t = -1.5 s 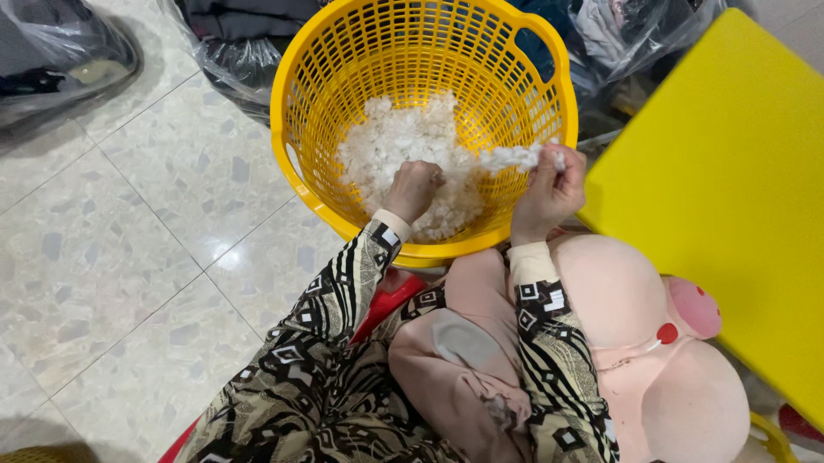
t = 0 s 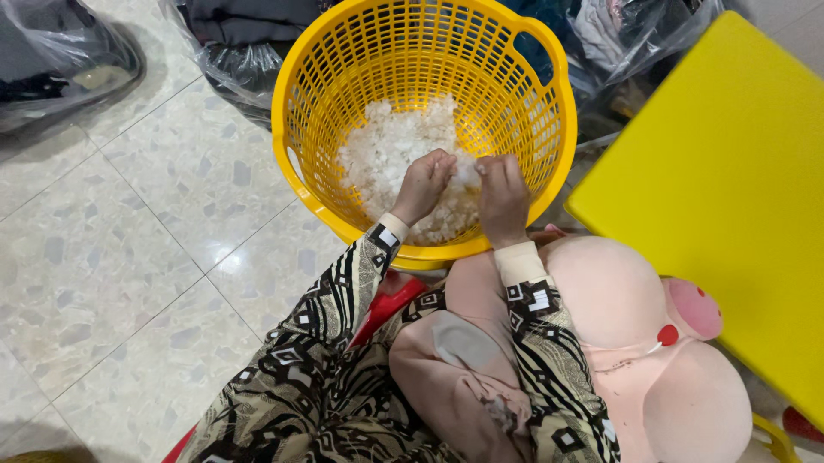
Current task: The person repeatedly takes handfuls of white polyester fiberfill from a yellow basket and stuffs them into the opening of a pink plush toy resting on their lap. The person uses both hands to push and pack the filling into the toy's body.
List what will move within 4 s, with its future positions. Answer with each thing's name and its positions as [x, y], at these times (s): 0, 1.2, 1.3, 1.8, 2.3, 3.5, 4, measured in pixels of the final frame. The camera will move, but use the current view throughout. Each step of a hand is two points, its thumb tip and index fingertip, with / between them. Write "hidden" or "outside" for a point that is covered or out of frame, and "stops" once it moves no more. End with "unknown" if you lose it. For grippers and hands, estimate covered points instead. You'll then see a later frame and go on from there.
small tuft of white fiberfill: [463, 170] [444, 154] [439, 149] [477, 173] [477, 178] hidden hidden
left hand: [450, 161]/[450, 177] [441, 144]/[451, 140] [419, 150]/[431, 129] [439, 171]/[409, 106] [472, 175]/[482, 157] [536, 278]/[559, 251] [540, 334]/[550, 325]
right hand: [484, 170]/[481, 165] [466, 176]/[467, 175] [469, 176]/[470, 177] [481, 167]/[472, 169] [473, 177]/[473, 171] [571, 380]/[584, 350] [605, 394]/[610, 397]

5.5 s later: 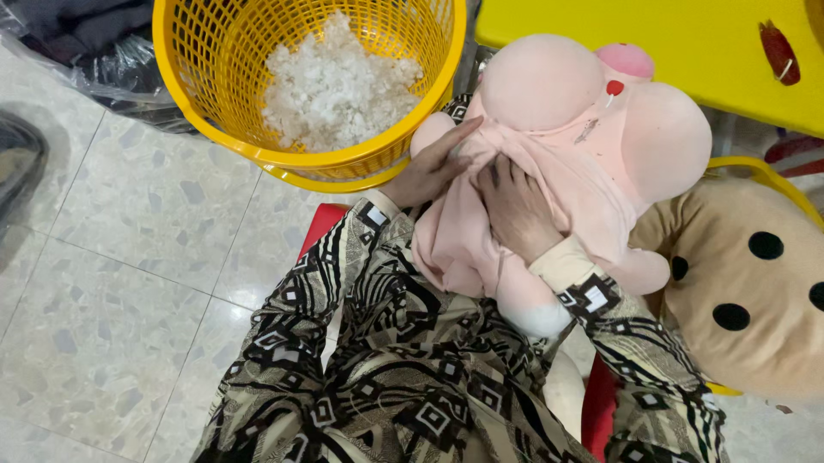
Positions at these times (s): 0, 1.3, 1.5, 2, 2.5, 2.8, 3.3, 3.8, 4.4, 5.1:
pink plush toy: [560, 174] [547, 170] [528, 169] [534, 101] stops
large handful of white fiberfill: hidden [690, 216] [552, 74] [340, 33] [352, 15] [346, 34] [341, 55] [363, 50] [366, 39] [362, 46]
left hand: [468, 164]/[479, 120] [461, 139]/[459, 135] [405, 82]/[420, 60] [327, 31]/[320, 20] [348, 45]/outside [323, 34]/[317, 10] [273, 30]/[265, 10] [157, 19]/outside [359, 48]/[347, 8] [278, 19]/[257, 10]
right hand: [489, 197]/[486, 166] [708, 211]/[733, 199] [559, 72]/[579, 44] [343, 42]/outside [349, 15]/[346, 19] [337, 42]/[335, 29] [332, 63]/[330, 46] [352, 58]/[351, 45] [363, 65]/[351, 55] [351, 44]/[364, 31]

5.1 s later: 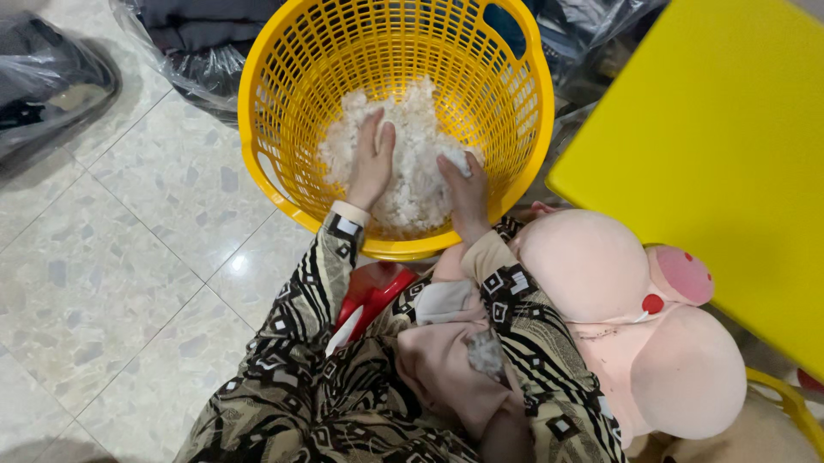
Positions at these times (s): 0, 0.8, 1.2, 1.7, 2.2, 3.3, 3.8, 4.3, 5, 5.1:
large handful of white fiberfill: [452, 159] [426, 164] [391, 161] [423, 166] [410, 165] [413, 166] [421, 151] [432, 165] [453, 165] [450, 164]
left hand: [394, 123]/[379, 103] [426, 176]/[419, 160] [405, 168]/[391, 140] [435, 184]/[429, 143] [423, 181]/[408, 145] [424, 180]/[409, 153] [418, 157]/[420, 132] [418, 155]/[432, 133] [336, 132]/[326, 116] [370, 141]/[342, 118]
right hand: [444, 157]/[459, 146] [457, 152]/[460, 153] [473, 161]/[499, 102] [440, 167]/[441, 147] [521, 127]/[530, 109] [481, 155]/[511, 90] [432, 176]/[464, 111] [426, 180]/[425, 156] [443, 167]/[446, 158] [438, 167]/[440, 154]

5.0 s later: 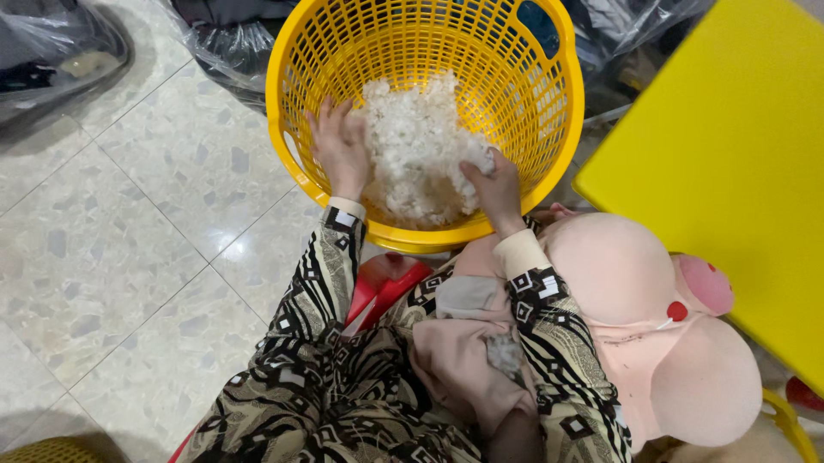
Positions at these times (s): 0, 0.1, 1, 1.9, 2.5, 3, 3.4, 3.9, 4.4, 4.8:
large handful of white fiberfill: [474, 165] [471, 164] [489, 156] [465, 147] [446, 148] [446, 159] [410, 154] [440, 144] [394, 145] [439, 148]
left hand: [359, 120]/[350, 103] [391, 132]/[366, 106] [356, 129]/[362, 103] [471, 178]/[457, 134] [459, 156]/[456, 126] [453, 160]/[449, 162] [403, 134]/[412, 135] [416, 130]/[444, 124] [396, 134]/[389, 125] [436, 141]/[440, 121]
right hand: [463, 165]/[467, 157] [459, 166]/[462, 153] [483, 158]/[488, 145] [507, 148]/[457, 136] [470, 156]/[484, 126] [499, 148]/[500, 150] [478, 165]/[488, 106] [451, 164]/[463, 124] [497, 139]/[497, 133] [462, 156]/[477, 112]

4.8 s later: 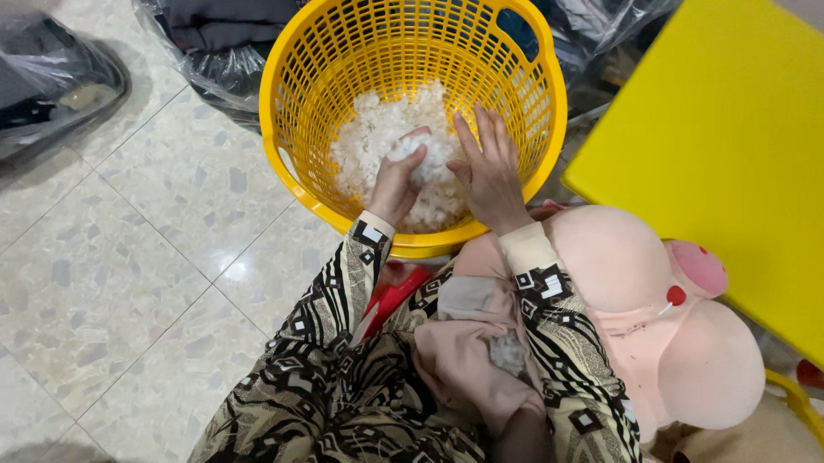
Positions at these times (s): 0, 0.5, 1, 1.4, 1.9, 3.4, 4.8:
large handful of white fiberfill: [426, 154] [440, 168] [418, 152] [438, 157] [464, 158] [476, 164] [449, 160]
left hand: [423, 148]/[426, 128] [449, 175]/[456, 162] [432, 155]/[431, 138] [422, 145]/[435, 125] [370, 154]/[373, 119] [371, 137]/[355, 123] [455, 177]/[447, 148]
right hand: [447, 160]/[458, 117] [469, 152]/[468, 150] [491, 138]/[508, 107] [436, 173]/[438, 137] [453, 163]/[463, 145] [469, 161]/[477, 155] [486, 151]/[460, 140]

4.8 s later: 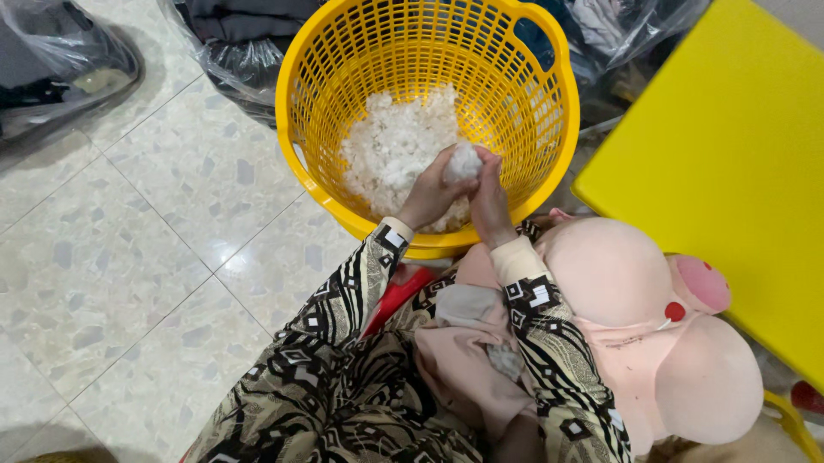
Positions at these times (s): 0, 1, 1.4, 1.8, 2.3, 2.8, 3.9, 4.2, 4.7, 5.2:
pink plush toy: [606, 342] [606, 342] [606, 342] [606, 342] [606, 342] [606, 342] [606, 342] [606, 342] [606, 342] [618, 373]
large handful of white fiberfill: [462, 163] [412, 159] [422, 151] [454, 171] [419, 162] [463, 159] [466, 178] [492, 171] hidden hidden
left hand: [467, 181]/[462, 152] [417, 151]/[413, 151] [433, 148]/[424, 136] [453, 178]/[458, 164] [426, 166]/[418, 148] [450, 158]/[457, 152] [457, 171]/[458, 171] [417, 143]/[416, 137] [471, 188]/[470, 159] [563, 339]/[560, 325]
right hand: [501, 157]/[474, 145] [512, 151]/[511, 147] [478, 175]/[489, 131] [463, 170]/[464, 158] [489, 154]/[499, 124] [448, 174]/[479, 130] [467, 174]/[467, 174] [494, 169]/[500, 157] [557, 247]/[554, 231] [609, 384]/[612, 374]

